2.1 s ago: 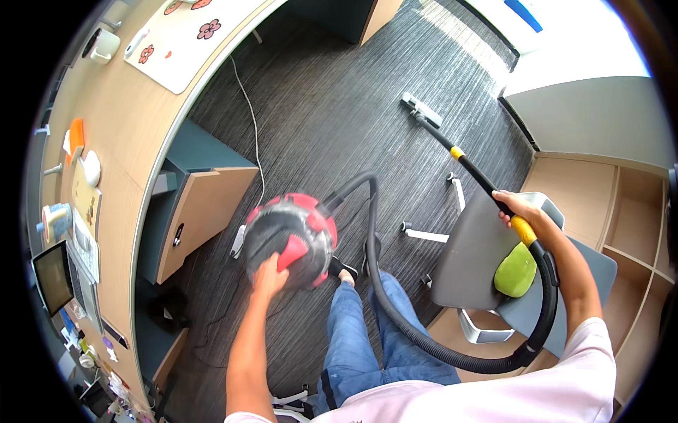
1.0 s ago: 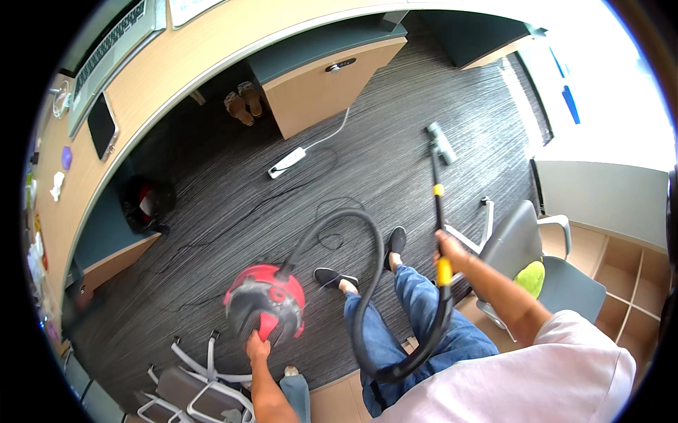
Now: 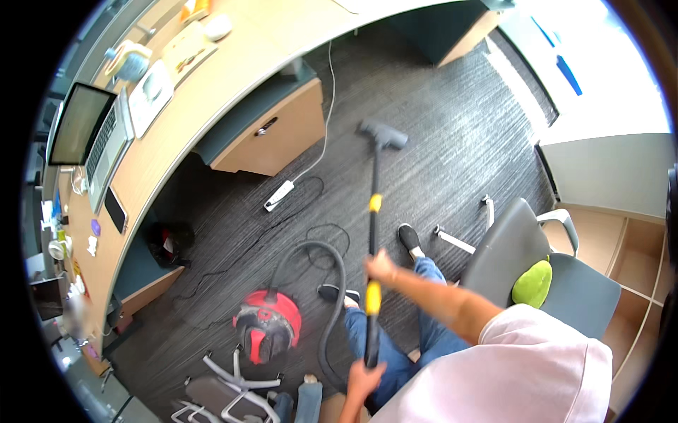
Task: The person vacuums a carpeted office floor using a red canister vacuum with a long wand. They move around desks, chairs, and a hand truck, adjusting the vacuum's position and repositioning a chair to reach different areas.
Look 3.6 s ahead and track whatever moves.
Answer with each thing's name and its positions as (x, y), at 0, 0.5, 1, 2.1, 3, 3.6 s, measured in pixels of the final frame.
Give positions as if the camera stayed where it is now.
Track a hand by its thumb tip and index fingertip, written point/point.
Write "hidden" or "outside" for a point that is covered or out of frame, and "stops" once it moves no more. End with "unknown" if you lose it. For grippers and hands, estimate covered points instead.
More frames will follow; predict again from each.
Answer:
black and yellow vacuum wand: (374, 238) (405, 135) (389, 307) (491, 143) (500, 180) (437, 143)
left hand: (386, 365)/(379, 369) (457, 255)/(446, 258) outside (491, 252)/(477, 244) (484, 266)/(471, 257) (467, 282)/(453, 278)
right hand: (368, 257)/(380, 258) (389, 151)/(394, 159) (385, 339)/(393, 327) (473, 151)/(477, 157) (480, 184)/(479, 189) (423, 154)/(427, 159)

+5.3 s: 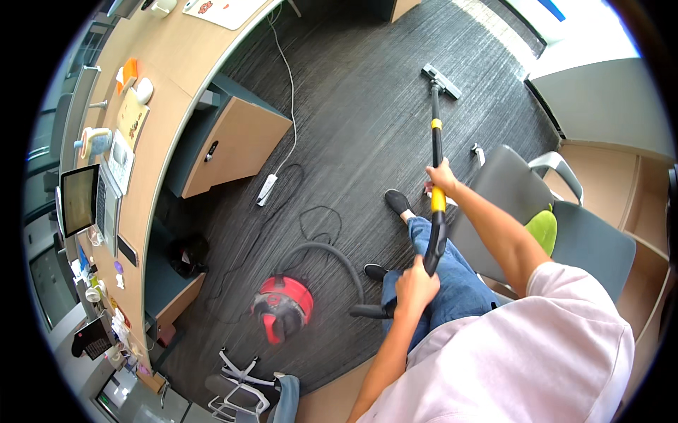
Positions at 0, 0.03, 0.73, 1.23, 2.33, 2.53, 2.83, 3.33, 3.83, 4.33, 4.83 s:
black and yellow vacuum wand: (438, 157) (423, 165) (338, 361) (356, 366) (370, 367) (378, 361) (421, 337) (505, 228) (465, 281) (399, 329) (494, 284)
gray and white office chair with green cushion: (535, 224) (535, 224) (535, 224) (534, 231) (442, 98) (413, 67) (360, 4) stops
left hand: (426, 289)/(414, 281) (424, 287)/(411, 277) outside/(342, 422) outside/(346, 420) outside/(364, 420) outside (418, 421)/(402, 415) (487, 335)/(480, 320) (445, 380)/(437, 373) (392, 414)/(385, 409) (442, 371)/(438, 361)
right hand: (415, 181)/(429, 173) (415, 180)/(428, 175) (496, 309)/(507, 288) (585, 307)/(583, 301) (543, 145)/(551, 150) (500, 74)/(522, 92) (468, 228)/(471, 206) (484, 228)/(485, 228) (452, 286)/(458, 277) (388, 332)/(401, 320) (477, 284)/(481, 282)

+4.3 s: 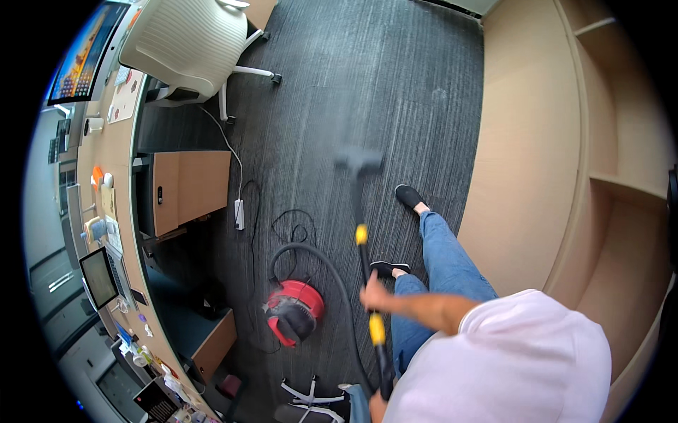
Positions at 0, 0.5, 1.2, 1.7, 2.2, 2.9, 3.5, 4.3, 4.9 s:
black and yellow vacuum wand: (368, 275) (445, 171) (416, 247) (469, 223) (354, 349) (342, 361) (308, 295) (350, 350) (399, 304)
left hand: (395, 385)/(388, 380) (433, 309)/(425, 297) (411, 369)/(399, 362) (451, 343)/(441, 332) outside outside (344, 390)/(344, 391) (327, 421)/(322, 412) (361, 387)/(357, 377)
right hand: (362, 284)/(377, 268) (431, 183)/(441, 181) (406, 250)/(421, 239) (458, 216)/(465, 213) (347, 347)/(362, 333) (335, 367)/(350, 354) (310, 297)/(322, 280) (345, 345)/(356, 339) (395, 293)/(402, 289)

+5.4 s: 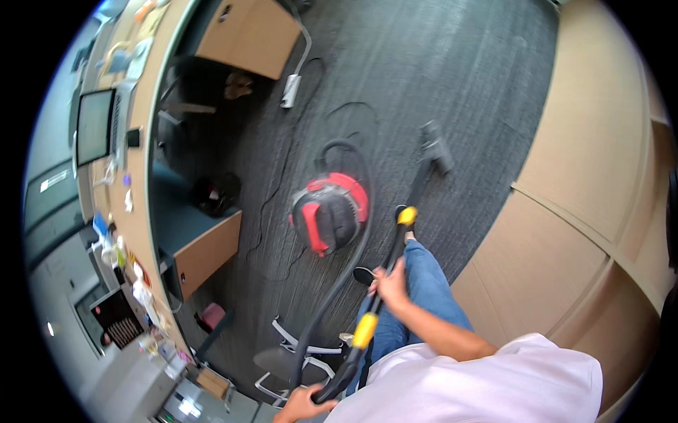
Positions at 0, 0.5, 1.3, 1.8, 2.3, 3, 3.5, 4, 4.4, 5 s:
red vacuum canister: (329, 213) (328, 214) (312, 282) (313, 294) (315, 301) (306, 304) stops
black and yellow vacuum wand: (391, 259) (470, 143) (436, 238) (429, 227) (404, 225) (301, 273) (325, 205) (344, 256) (314, 283) (327, 187)
left hand: (331, 398)/(325, 391) (323, 219)/(308, 216) (309, 306)/(306, 299) (311, 323)/(307, 316) (313, 329)/(308, 323) (324, 360)/(334, 358) (327, 322)/(320, 310) (338, 381)/(332, 369) (308, 389)/(303, 380) (317, 323)/(312, 310)
right hand: (379, 266)/(402, 255) (471, 157)/(478, 159) (452, 286)/(465, 264) (442, 261)/(455, 251) (421, 251)/(429, 249) (319, 268)/(325, 275) (325, 214)/(332, 211) (338, 277)/(350, 271) (312, 296)/(323, 292) (331, 205)/(336, 205)

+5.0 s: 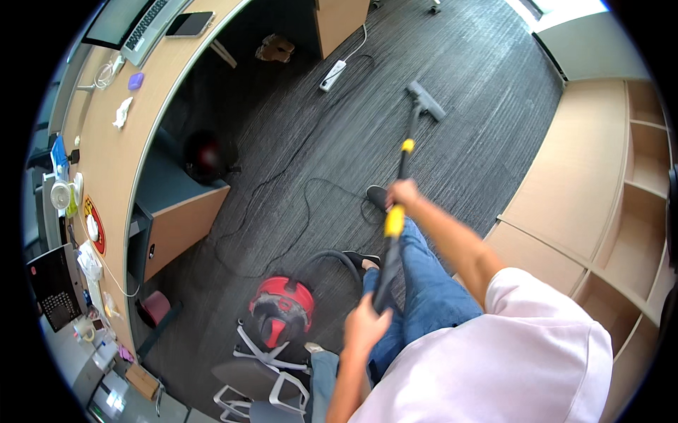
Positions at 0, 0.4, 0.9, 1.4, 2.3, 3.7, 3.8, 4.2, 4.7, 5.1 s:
black and yellow vacuum wand: (403, 178) (370, 256) (355, 259) (233, 141) (331, 164) (321, 246) (355, 276) (384, 274) (341, 292) (404, 276)
left hand: (383, 321)/(368, 308) (404, 409)/(392, 402) (404, 399)/(390, 390) (353, 199)/(351, 206) (472, 247)/(463, 255) (450, 319)/(445, 322) (471, 349)/(463, 350) (440, 391)/(432, 385) (346, 415)/(333, 403) (363, 393)/(357, 378)
right hand: (383, 199)/(386, 201) (364, 285)/(372, 287) (354, 276)/(362, 279) (253, 154)/(261, 152) (343, 177)/(351, 164) (335, 250)/(341, 236) (365, 280)/(370, 263) (385, 270)/(393, 268) (336, 288)/(345, 287) (393, 275)/(396, 278)

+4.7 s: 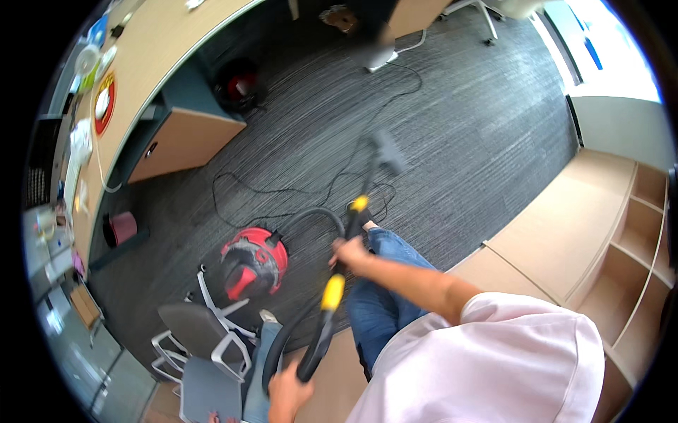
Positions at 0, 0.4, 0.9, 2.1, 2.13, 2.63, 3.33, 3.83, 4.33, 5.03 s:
black and yellow vacuum wand: (349, 239) (413, 245) (322, 288) (436, 296) (435, 296) (324, 294) (290, 318) (242, 322) (348, 331) (319, 354)
left hand: (312, 376)/(300, 359) (336, 357)/(333, 338) (255, 381)/(251, 367) (339, 345)/(339, 331) (348, 338)/(349, 325) (177, 343)/(174, 321) (190, 366)/(188, 352) (169, 377)/(166, 368) (265, 378)/(265, 377) (228, 387)/(226, 385)
right hand: (338, 238)/(345, 241) (397, 245)/(398, 250) (305, 289)/(324, 285) (414, 284)/(411, 285) (420, 283)/(415, 285) (308, 277)/(311, 279) (275, 295)/(283, 296) (231, 294)/(246, 297) (341, 297)/(348, 294) (314, 333)/(323, 332)

